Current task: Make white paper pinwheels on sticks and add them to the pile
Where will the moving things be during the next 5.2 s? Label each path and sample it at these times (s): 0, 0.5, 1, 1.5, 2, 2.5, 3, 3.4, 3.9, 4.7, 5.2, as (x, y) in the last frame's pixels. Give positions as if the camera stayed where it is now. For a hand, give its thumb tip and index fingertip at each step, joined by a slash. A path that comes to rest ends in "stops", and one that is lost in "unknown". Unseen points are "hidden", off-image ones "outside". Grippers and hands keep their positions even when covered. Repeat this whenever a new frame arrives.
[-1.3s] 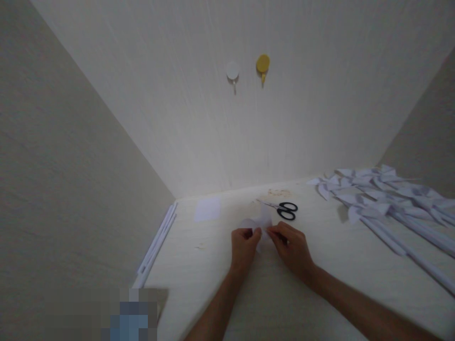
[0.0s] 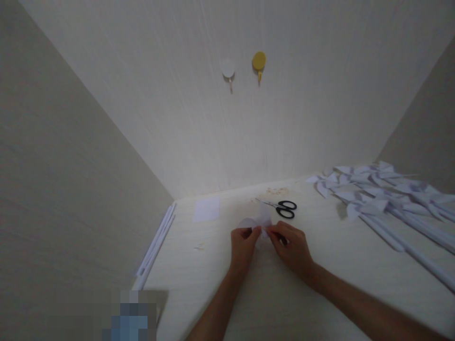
left hand: (261, 227)/(257, 242) (260, 228)/(257, 244) (260, 228)/(261, 242) (262, 229)/(260, 242) (262, 228)/(264, 237) (261, 229)/(263, 236) (261, 229)/(264, 235) (261, 228)/(259, 241) (261, 228)/(262, 237) (257, 224)/(255, 240) (256, 225)/(256, 240)

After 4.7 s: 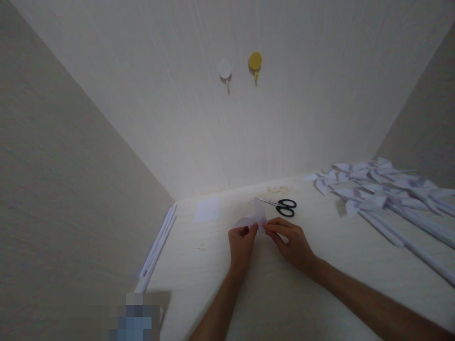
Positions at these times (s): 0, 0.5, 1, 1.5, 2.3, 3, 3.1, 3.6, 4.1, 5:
left hand: (258, 223)/(255, 239) (256, 224)/(257, 238) (255, 224)/(258, 236) (256, 224)/(259, 231) (257, 224)/(262, 231) (257, 225)/(262, 233) (257, 225)/(262, 232) (258, 226)/(264, 229) (260, 226)/(263, 232) (260, 226)/(262, 235)
right hand: (269, 230)/(261, 230) (271, 227)/(267, 230) (272, 224)/(270, 226) (272, 224)/(270, 226) stops

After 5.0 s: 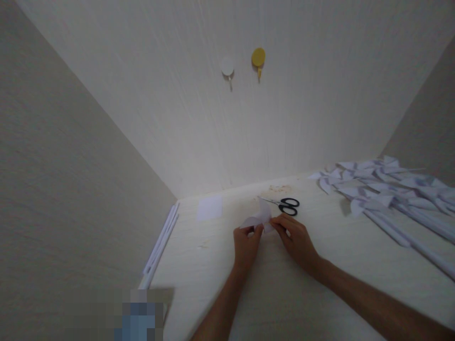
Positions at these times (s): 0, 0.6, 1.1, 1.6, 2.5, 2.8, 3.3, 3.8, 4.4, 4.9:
left hand: (262, 225)/(264, 233) (260, 222)/(259, 238) (261, 222)/(262, 235) (261, 223)/(257, 238) (261, 223)/(254, 239) (262, 225)/(256, 240) (263, 225)/(256, 240) (260, 224)/(254, 239) (261, 224)/(263, 233) (262, 226)/(265, 236)

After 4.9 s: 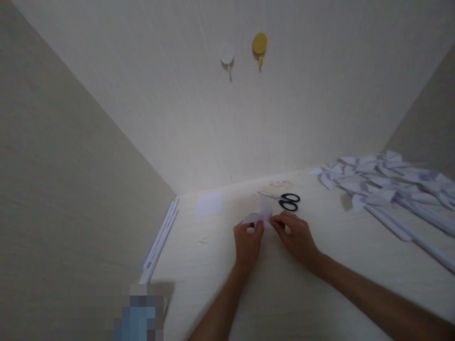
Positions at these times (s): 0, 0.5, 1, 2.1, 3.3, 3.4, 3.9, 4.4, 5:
white folded paper pinwheel head: (262, 215) (258, 217) (254, 214) (255, 216) (270, 223) stops
wooden toothpick: hidden (270, 218) (269, 219) hidden (280, 254) stops
left hand: (262, 222)/(265, 232) (260, 220)/(262, 230) (251, 217)/(249, 232) (259, 218)/(254, 232) (269, 221)/(267, 236) (270, 222)/(270, 233) (268, 220)/(266, 234) (265, 219)/(266, 231) (265, 221)/(267, 230)
right hand: (272, 222)/(271, 225) (275, 220)/(272, 223) (274, 220)/(273, 224) (274, 226)/(259, 211) (271, 216)/(271, 214) stops

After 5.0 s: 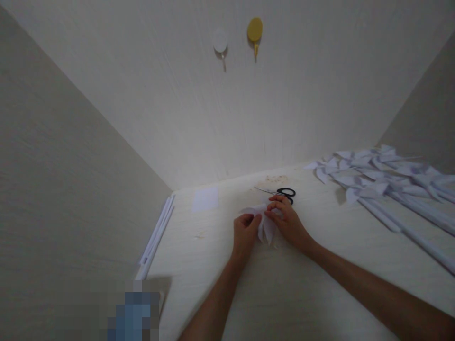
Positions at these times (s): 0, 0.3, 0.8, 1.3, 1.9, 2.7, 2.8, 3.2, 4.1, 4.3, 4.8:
white folded paper pinwheel head: (264, 218) (264, 218) (263, 218) (263, 218) (262, 217) (262, 216) (262, 216) (261, 216) (259, 215) (259, 214) (255, 212)
left hand: (260, 215)/(262, 224) (263, 217)/(259, 228) (260, 216)/(258, 228) (261, 216)/(259, 226) (258, 216)/(257, 226) (259, 215)/(256, 228) (260, 216)/(257, 228) (260, 216)/(256, 227) (258, 215)/(254, 229) (259, 215)/(256, 228) (256, 214)/(257, 222)
right hand: (267, 210)/(267, 212) (267, 210)/(267, 212) (267, 211)/(266, 214) (266, 212)/(264, 214) (267, 212)/(266, 204) (271, 216)/(268, 216) (271, 216)/(267, 215) (269, 219)/(261, 218) (269, 219)/(260, 218) (268, 220)/(259, 218) (267, 224)/(254, 214)

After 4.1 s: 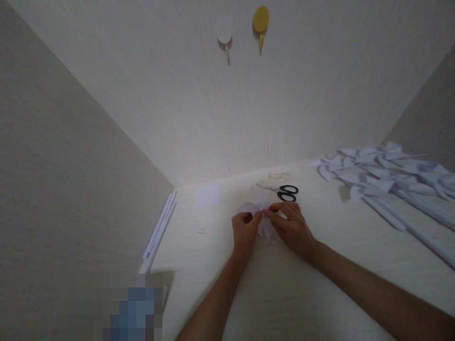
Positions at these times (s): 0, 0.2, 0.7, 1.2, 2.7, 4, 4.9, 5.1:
white folded paper pinwheel head: (262, 211) (262, 210) (258, 208) (256, 208) (245, 204) (258, 205) stops
left hand: (260, 211)/(256, 225) (261, 212)/(258, 224) (258, 211)/(259, 218) (257, 210)/(258, 216) (245, 207)/(244, 218) (257, 210)/(259, 221) (258, 212)/(263, 215) (258, 212)/(262, 212)
right hand: (272, 216)/(263, 214) (270, 216)/(261, 214) (270, 221)/(256, 210) (271, 222)/(256, 210) (267, 229)/(266, 231) (270, 215)/(267, 216) stops

